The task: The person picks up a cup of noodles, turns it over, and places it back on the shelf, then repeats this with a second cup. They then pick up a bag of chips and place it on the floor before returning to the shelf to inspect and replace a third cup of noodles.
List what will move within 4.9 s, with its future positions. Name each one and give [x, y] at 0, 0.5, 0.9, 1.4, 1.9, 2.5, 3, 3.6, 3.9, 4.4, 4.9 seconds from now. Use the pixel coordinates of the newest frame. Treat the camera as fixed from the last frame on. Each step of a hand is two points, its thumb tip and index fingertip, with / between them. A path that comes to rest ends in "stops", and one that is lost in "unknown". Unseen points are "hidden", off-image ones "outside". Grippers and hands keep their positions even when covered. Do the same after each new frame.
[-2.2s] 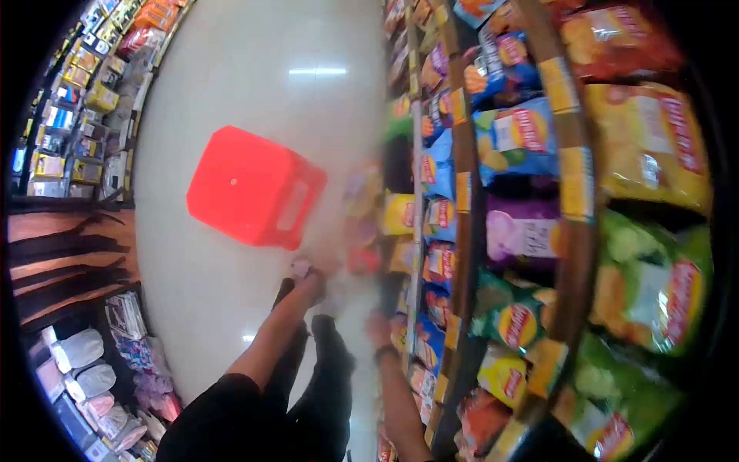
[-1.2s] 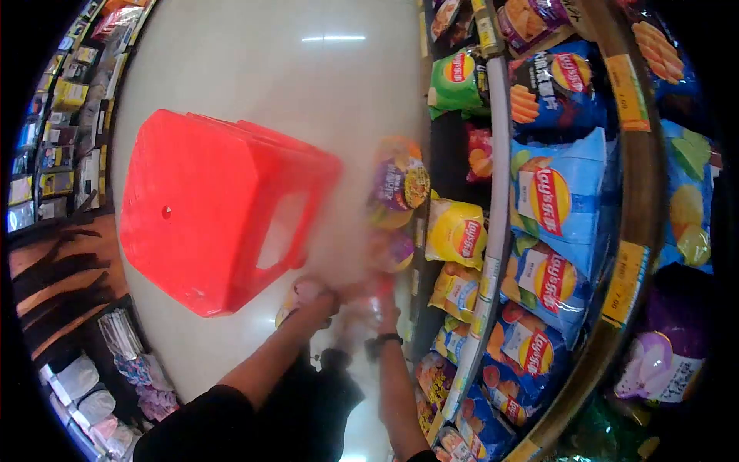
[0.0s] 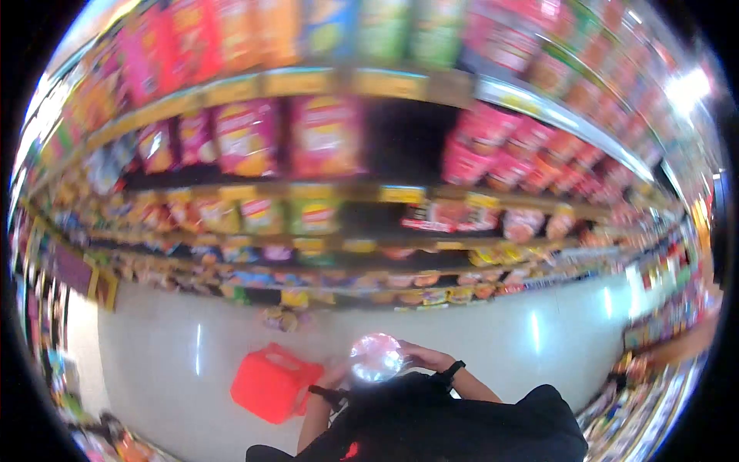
red instant noodle cup: [376, 358] [503, 388] [561, 378] [612, 347] [638, 337] [654, 313] [661, 297] [669, 268] [671, 255] [672, 238] [671, 227]
left hand: [360, 358]/[361, 351] [516, 386]/[506, 381] [570, 376]/[563, 377] [617, 342]/[611, 344] [644, 329]/[640, 330] [659, 307]/[655, 310] [662, 290]/[658, 292] [667, 265]/[666, 263] [669, 253]/[668, 251] [670, 238]/[668, 235] [671, 228]/[669, 225]
right hand: [402, 351]/[391, 342] [523, 391]/[512, 383] [572, 384]/[565, 379] [623, 352]/[617, 349] [642, 342]/[637, 341] [657, 317]/[653, 317] [663, 302]/[660, 303] [673, 272]/[670, 273] [673, 260]/[672, 260] [674, 243]/[673, 242] [672, 230]/[672, 229]

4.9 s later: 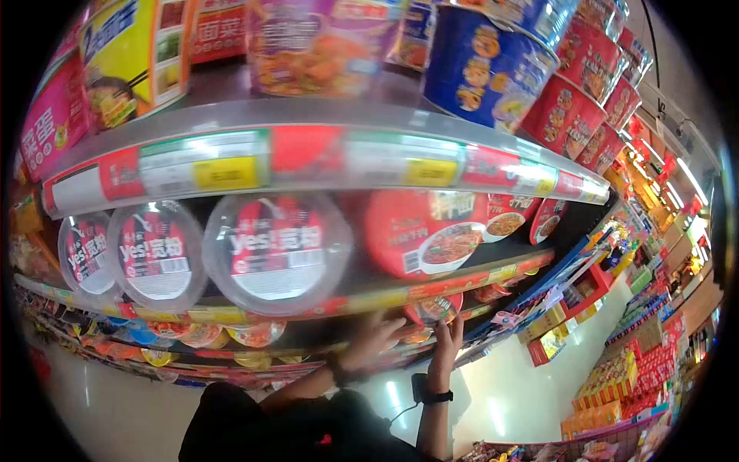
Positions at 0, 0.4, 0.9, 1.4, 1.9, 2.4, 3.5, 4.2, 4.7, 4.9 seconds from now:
red instant noodle cup: [434, 307] [467, 297] [478, 292] hidden hidden hidden hidden hidden hidden hidden
left hand: [401, 318]/[403, 301] [443, 311]/[443, 301] [424, 334]/[428, 317] [204, 430]/[208, 419] [119, 445]/[118, 438] unknown
right hand: [444, 322]/[452, 310] [473, 308]/[481, 295] [470, 324]/[471, 317] [216, 413]/[217, 416] [110, 429]/[110, 430] unknown

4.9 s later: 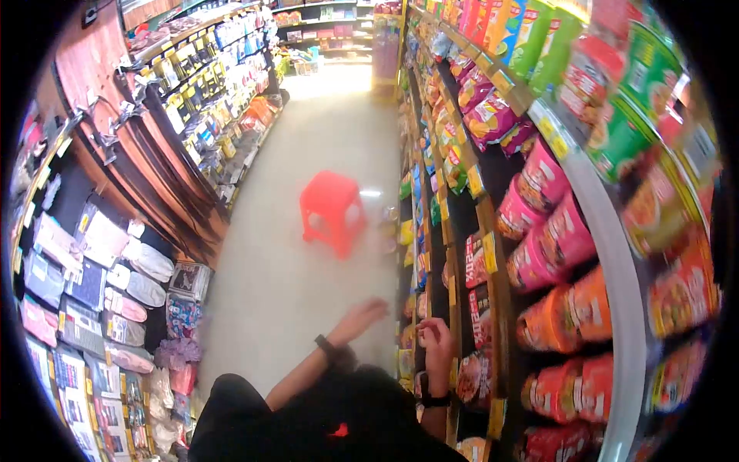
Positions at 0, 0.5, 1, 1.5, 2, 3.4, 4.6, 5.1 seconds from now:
purple noodle cup with magenta and yellow lid: hidden hidden [383, 227] [383, 230] [379, 202] outside hidden hidden
left hand: [381, 310]/[387, 307] [375, 222]/[380, 226] [368, 235]/[368, 238] [380, 236]/[379, 239] [375, 198]/[369, 205] outside unknown
right hand: [426, 330]/[422, 326] [411, 242]/[411, 242] [389, 206]/[391, 207] [384, 234]/[383, 231] [379, 211]/[379, 209] [222, 447]/outside unknown

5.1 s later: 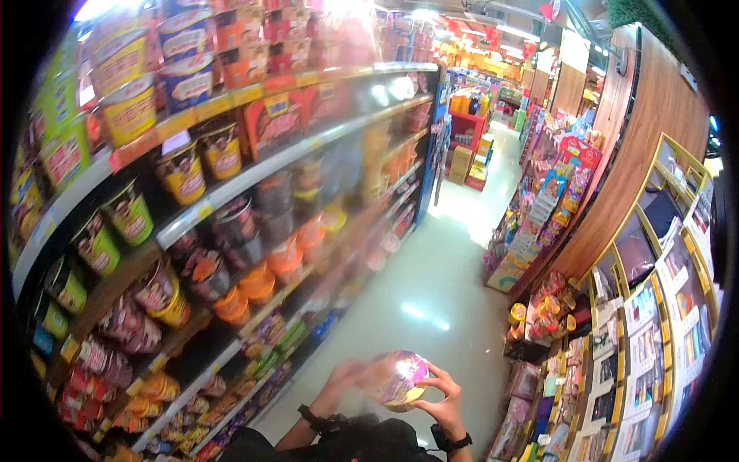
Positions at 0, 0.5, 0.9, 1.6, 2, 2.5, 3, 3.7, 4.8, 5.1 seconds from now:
purple noodle cup with magenta and yellow lid: [398, 380] [437, 268] [436, 209] [382, 202] [341, 236] [294, 315] [220, 376] [235, 416] [188, 431] [162, 408]
left hand: [365, 370]/[367, 371] [416, 267]/[417, 265] [420, 209]/[419, 212] [373, 207]/[365, 209] [338, 244]/[324, 248] [304, 330]/[294, 342] [220, 385]/[208, 399] [248, 433]/[213, 421] [202, 442]/[176, 434] [170, 418]/[151, 410]
right hand: [409, 402]/[418, 381] [451, 284]/[456, 270] [450, 217]/[449, 210] [401, 202]/[393, 196] [361, 232]/[351, 226] [310, 297]/[295, 297] [242, 359]/[227, 357] [250, 415]/[241, 401] [206, 432]/[196, 422] [180, 411]/[171, 401]

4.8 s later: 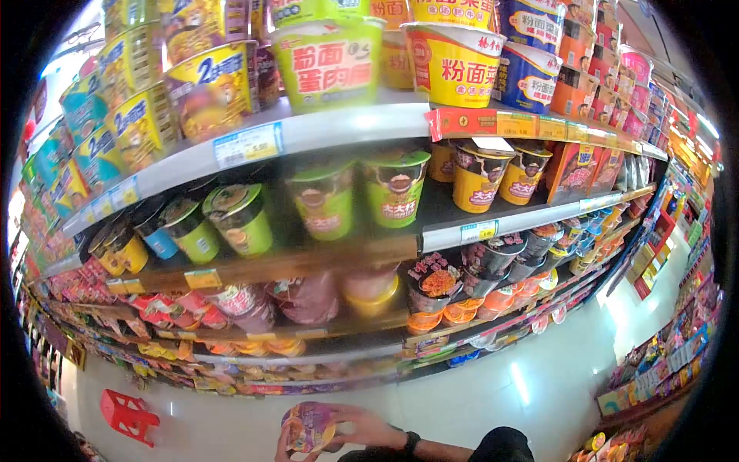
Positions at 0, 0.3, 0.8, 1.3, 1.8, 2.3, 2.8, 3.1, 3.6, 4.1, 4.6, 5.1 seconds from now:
purple noodle cup with magenta and yellow lid: [309, 427] [293, 390] [253, 386] [188, 399] [171, 397] [166, 364] [185, 352] [194, 352] hidden hidden hidden hidden
left hand: [320, 446]/[292, 421] [299, 407]/[277, 384] [242, 390]/[245, 379] [194, 415]/[176, 401] [176, 413]/[160, 396] [170, 375]/[156, 353] [179, 350]/[188, 342] [191, 350]/[203, 346] [188, 347]/[193, 340] [190, 349]/[191, 342] [191, 368]/[186, 355] [153, 428]/[153, 425]
right hand: [332, 438]/[327, 423] [314, 404]/[308, 386] [261, 393]/[256, 376] [204, 406]/[199, 395] [182, 408]/[179, 395] [173, 371]/[173, 361] [185, 361]/[185, 353] [192, 355]/[200, 351] [188, 354]/[193, 345] [184, 348]/[187, 340] [191, 383]/[191, 379] [155, 447]/[159, 446]

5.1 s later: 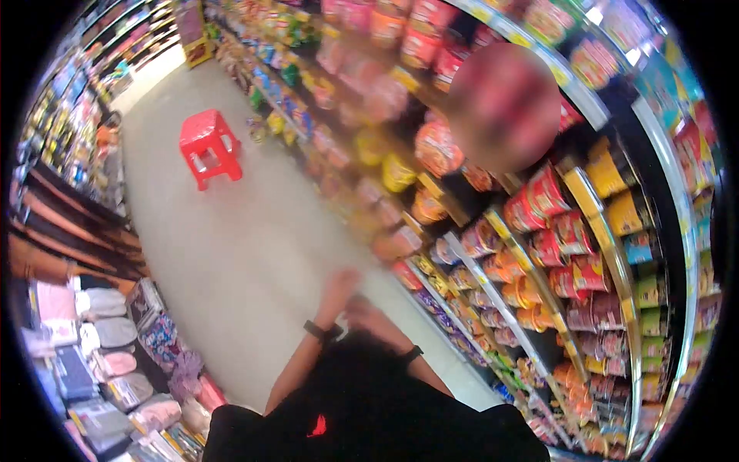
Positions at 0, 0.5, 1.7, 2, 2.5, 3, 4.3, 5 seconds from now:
purple noodle cup with yellow curry picture on lid: [256, 131] [256, 131] [256, 131] [256, 131] [256, 131] [256, 130] [215, 129] [308, 255]
left hand: [351, 279]/[355, 274] [192, 246]/[198, 243] [199, 152]/[201, 155] [205, 121]/[209, 124] [239, 123]/[239, 127] [245, 119]/[245, 123] [194, 115]/[211, 107] [274, 228]/[308, 212]
right hand: [349, 316]/[345, 310] [217, 311]/[212, 305] [196, 142]/[194, 144] [211, 118]/[210, 120] [244, 103]/[244, 108] [257, 129]/[260, 127] [197, 122]/[215, 133] [272, 250]/[298, 272]

